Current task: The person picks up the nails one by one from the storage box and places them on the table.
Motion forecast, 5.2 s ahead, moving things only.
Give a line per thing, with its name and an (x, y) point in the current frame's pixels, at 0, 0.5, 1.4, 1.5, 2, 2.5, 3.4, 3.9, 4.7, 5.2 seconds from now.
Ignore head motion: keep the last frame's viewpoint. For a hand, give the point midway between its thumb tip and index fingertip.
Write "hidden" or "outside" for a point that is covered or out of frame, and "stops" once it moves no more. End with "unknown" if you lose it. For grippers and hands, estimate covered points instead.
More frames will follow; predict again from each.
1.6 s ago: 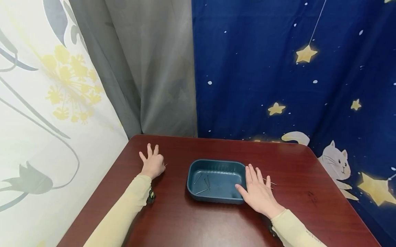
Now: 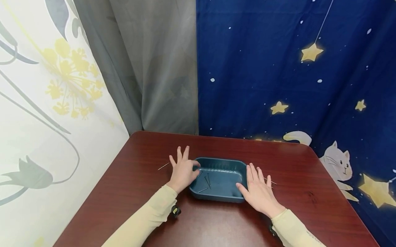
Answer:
thin metal nail: hidden hidden hidden hidden (205, 168) (195, 164) (169, 166) stops
left hand: (196, 169) (196, 175) (198, 175) (198, 174) (198, 170) (189, 166) (162, 169) (160, 170) (162, 169) (171, 164)

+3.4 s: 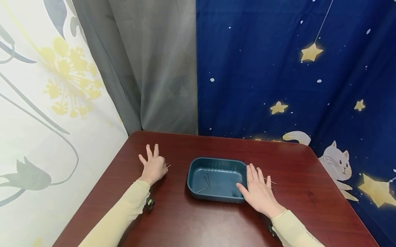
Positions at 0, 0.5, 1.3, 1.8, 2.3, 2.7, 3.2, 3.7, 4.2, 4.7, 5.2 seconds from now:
left hand: (161, 170) (160, 170) (161, 170) (170, 164) (190, 165) (201, 175) (204, 177) (202, 177) (202, 178) stops

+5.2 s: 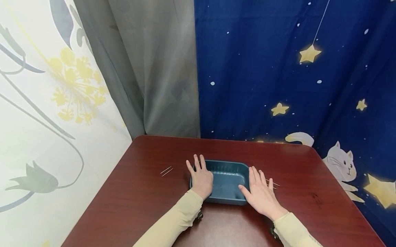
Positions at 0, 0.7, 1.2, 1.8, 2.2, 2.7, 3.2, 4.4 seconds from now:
thin metal nail: hidden hidden hidden (201, 171) (189, 171) (178, 173) (170, 173) (171, 172)
left hand: (204, 183) (204, 174) (201, 175) (193, 173) (181, 173) (171, 174) (163, 175) (167, 172)

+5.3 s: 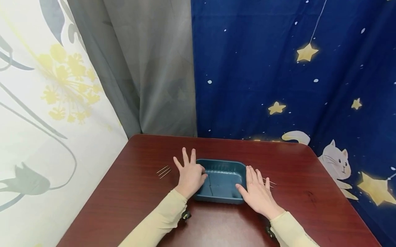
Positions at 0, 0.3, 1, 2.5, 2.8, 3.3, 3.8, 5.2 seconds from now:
thin metal nail: (209, 180) hidden hidden (202, 170) (200, 170) (189, 170) (178, 174) (169, 173)
left hand: (203, 174) (206, 180) (203, 176) (198, 175) (196, 175) (184, 174) (174, 178) (164, 178)

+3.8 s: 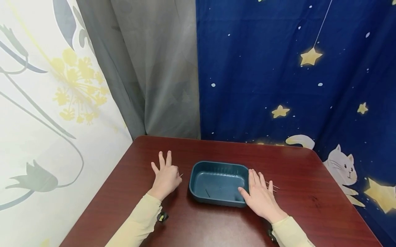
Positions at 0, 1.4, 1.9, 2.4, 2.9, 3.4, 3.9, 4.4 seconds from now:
thin metal nail: (181, 176) (172, 175) (172, 176) (171, 177) (170, 178) stops
left hand: (176, 180) (166, 180) (167, 179) (174, 172) (194, 174) (202, 187) (204, 192) (204, 192)

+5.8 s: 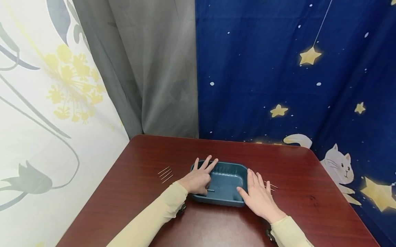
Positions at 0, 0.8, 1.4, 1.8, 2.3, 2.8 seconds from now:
thin metal nail: (210, 190) (202, 174) (185, 171) (176, 173) (172, 175) (172, 179)
left hand: (203, 193) (194, 181) (177, 175) (168, 178) (165, 181) (165, 184)

